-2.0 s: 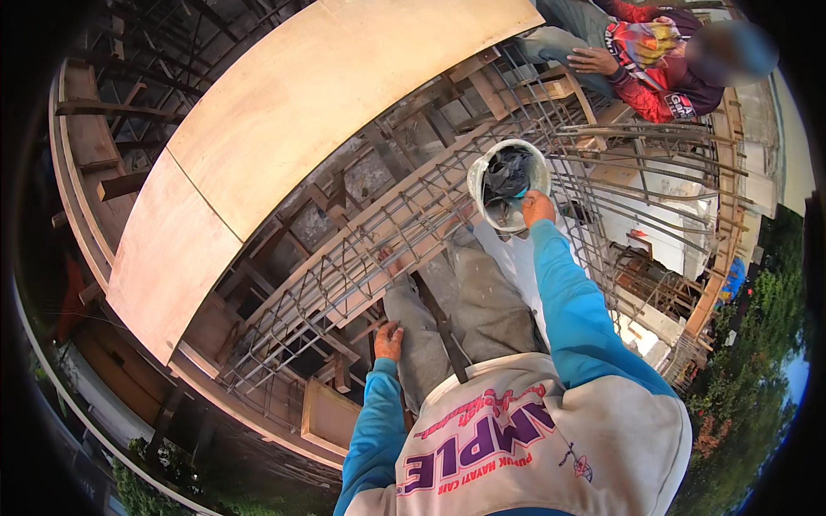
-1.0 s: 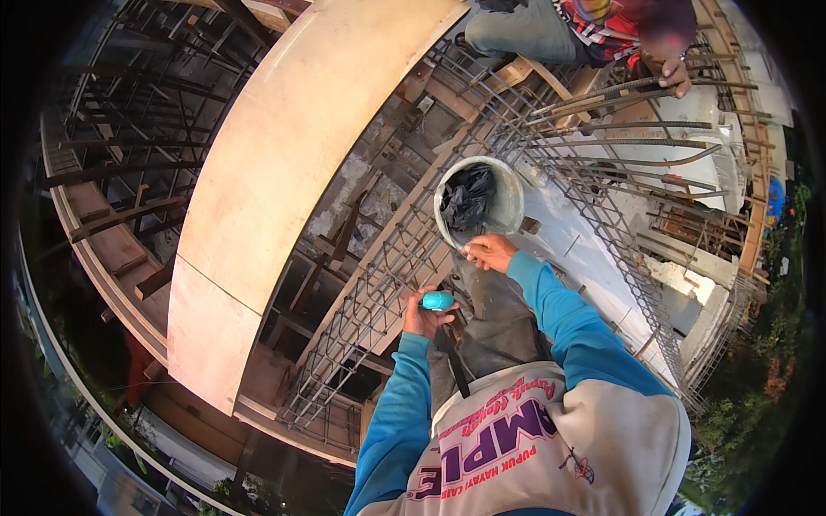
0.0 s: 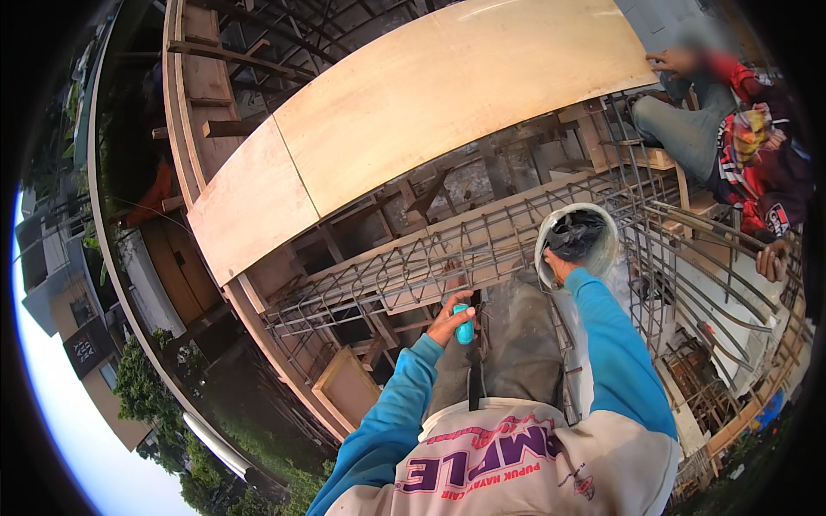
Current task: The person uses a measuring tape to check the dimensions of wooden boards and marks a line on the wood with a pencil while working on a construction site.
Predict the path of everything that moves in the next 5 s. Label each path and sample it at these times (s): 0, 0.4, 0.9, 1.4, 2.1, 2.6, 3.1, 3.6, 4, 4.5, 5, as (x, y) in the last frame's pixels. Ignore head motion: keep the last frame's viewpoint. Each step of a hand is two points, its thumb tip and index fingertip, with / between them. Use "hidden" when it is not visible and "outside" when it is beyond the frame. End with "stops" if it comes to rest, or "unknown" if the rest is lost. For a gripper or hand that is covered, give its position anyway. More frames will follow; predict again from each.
teal tape measure with yellow blade: (463, 324) (471, 326) (396, 355) (397, 272) (342, 259) (306, 251) (283, 262) (273, 265) stops
orange carpenter pencil: hidden (500, 299) (594, 227) (542, 192) (586, 130) (535, 173) (376, 124) (339, 134) (341, 136) (339, 136) (314, 166)
left hand: (473, 309)/(474, 294) (473, 301)/(479, 276) (418, 330)/(421, 332) (418, 243)/(415, 249) (351, 225)/(347, 229) (313, 224)/(310, 230) (284, 240)/(282, 246) (272, 246)/(268, 252) (277, 246)/(273, 253) stops
right hand: (548, 258)/(548, 252) (486, 300)/(487, 293) (587, 175)/(592, 177) (550, 138)/(541, 143) (593, 91)/(589, 94) (520, 120)/(514, 134) (376, 117)/(377, 119) (343, 151)/(340, 139) (346, 152)/(339, 140) (342, 148)/(337, 132) (310, 157)/(313, 157)

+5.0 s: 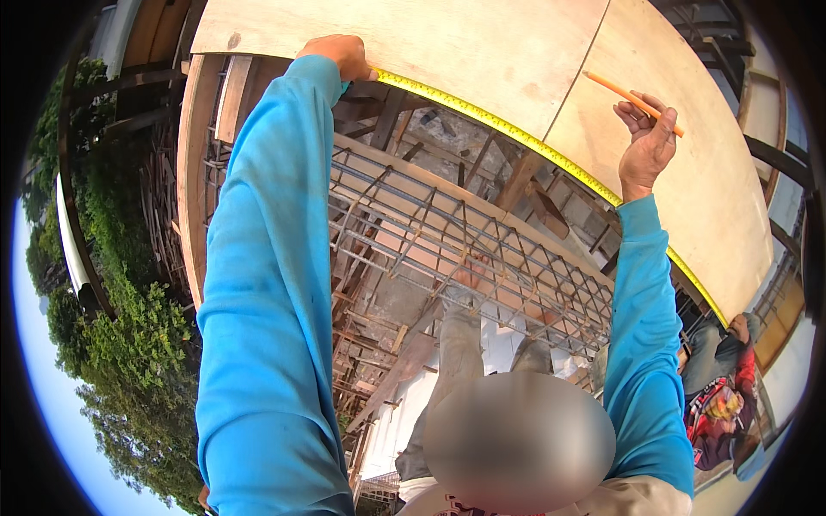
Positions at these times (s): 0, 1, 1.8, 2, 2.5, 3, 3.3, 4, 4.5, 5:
teal tape measure with yellow blade: (345, 83) (353, 78) (349, 80) (347, 80) (335, 80) (333, 222) (435, 330) outside outside outside
orange carpenter pencil: (634, 102) (508, 94) (505, 95) (504, 96) (571, 156) (586, 313) (616, 318) (637, 132) (637, 149) (640, 155)
left hand: (372, 71)/(354, 68) (371, 74)/(363, 63) (370, 75)/(362, 64) (369, 76)/(360, 65) (370, 72)/(351, 74) (388, 215)/(368, 207) (488, 305)/(460, 304) outside outside outside
right hand: (668, 109)/(644, 94) (467, 88)/(471, 86) (465, 91)/(469, 89) (463, 91)/(468, 88) (545, 133)/(535, 119) (585, 297)/(570, 290) (625, 300)/(612, 287) (632, 123)/(642, 115) (630, 138)/(638, 122) (630, 143)/(638, 126)

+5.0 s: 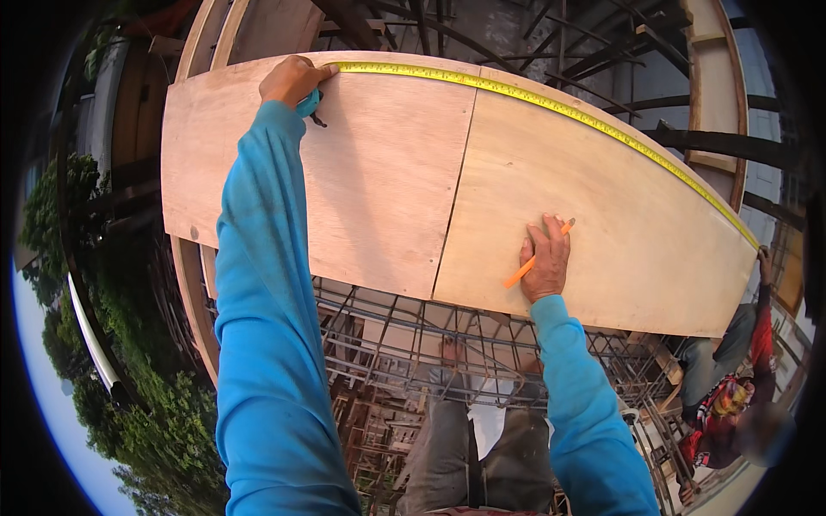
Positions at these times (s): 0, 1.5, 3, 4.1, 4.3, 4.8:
teal tape measure with yellow blade: (307, 102) (312, 110) (301, 119) (277, 100) (248, 175) (210, 329)
orange carpenter pencil: (539, 254) (545, 251) (540, 252) (527, 235) (540, 243) (405, 388)
left hand: (337, 67)/(316, 81) (339, 58)/(303, 75) (335, 63)/(317, 94) (311, 57)/(289, 83) (286, 137)/(260, 150) (233, 308)/(218, 310)
right hand: (529, 243)/(532, 227) (535, 235)/(538, 218) (528, 238)/(531, 223) (519, 231)/(523, 216) (542, 226)/(551, 214) (409, 376)/(415, 370)

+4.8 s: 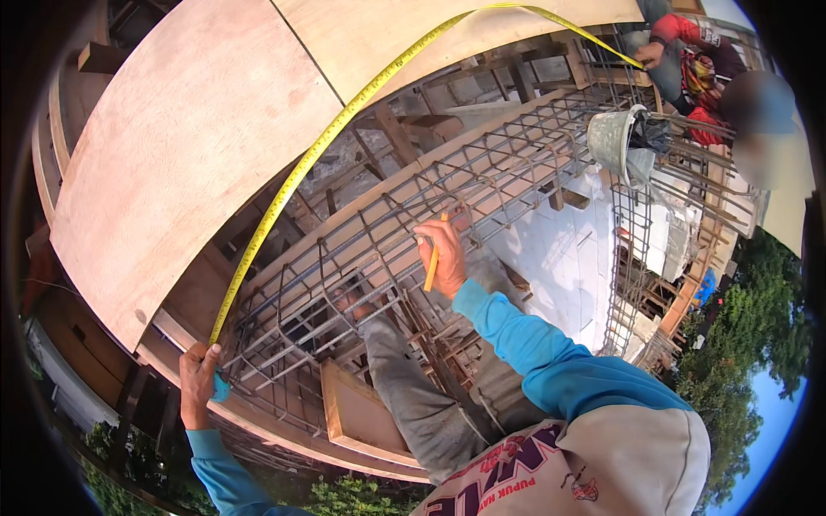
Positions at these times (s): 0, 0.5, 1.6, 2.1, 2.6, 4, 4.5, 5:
teal tape measure with yellow blade: (219, 386) (216, 392) (228, 407) (237, 354) (239, 348) (227, 409) (135, 276) (179, 267)
orange carpenter pencil: (435, 253) (371, 290) (341, 262) (331, 250) (332, 249) (276, 328) (282, 53) (282, 144)
left hand: (218, 342)/(212, 361) (224, 360)/(218, 370) (222, 376)/(219, 382) (231, 351)/(232, 352) (236, 346)/(237, 347) (227, 369)/(214, 374) (129, 222)/(129, 234) (182, 211)/(184, 234)
right hand: (426, 239)/(425, 225) (361, 284)/(352, 276) (328, 262)/(331, 255) (323, 253)/(326, 247) (321, 251)/(325, 245) (262, 325)/(264, 312) (253, 58)/(256, 51) (256, 139)/(259, 132)

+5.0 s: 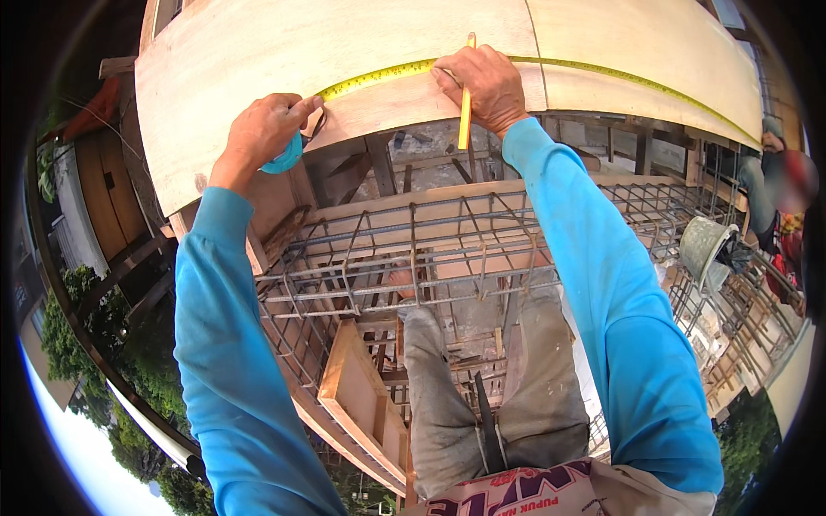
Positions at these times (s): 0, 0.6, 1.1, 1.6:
teal tape measure with yellow blade: (283, 152) (275, 197) (264, 197) (271, 190)
orange carpenter pencil: (467, 93) (520, 261) (476, 158) (394, 92)
left hand: (318, 98)/(302, 124) (299, 150)/(282, 168) stops
right hand: (443, 74)/(450, 69) (502, 238)/(502, 226) (432, 143)/(431, 140) (352, 117)/(354, 111)

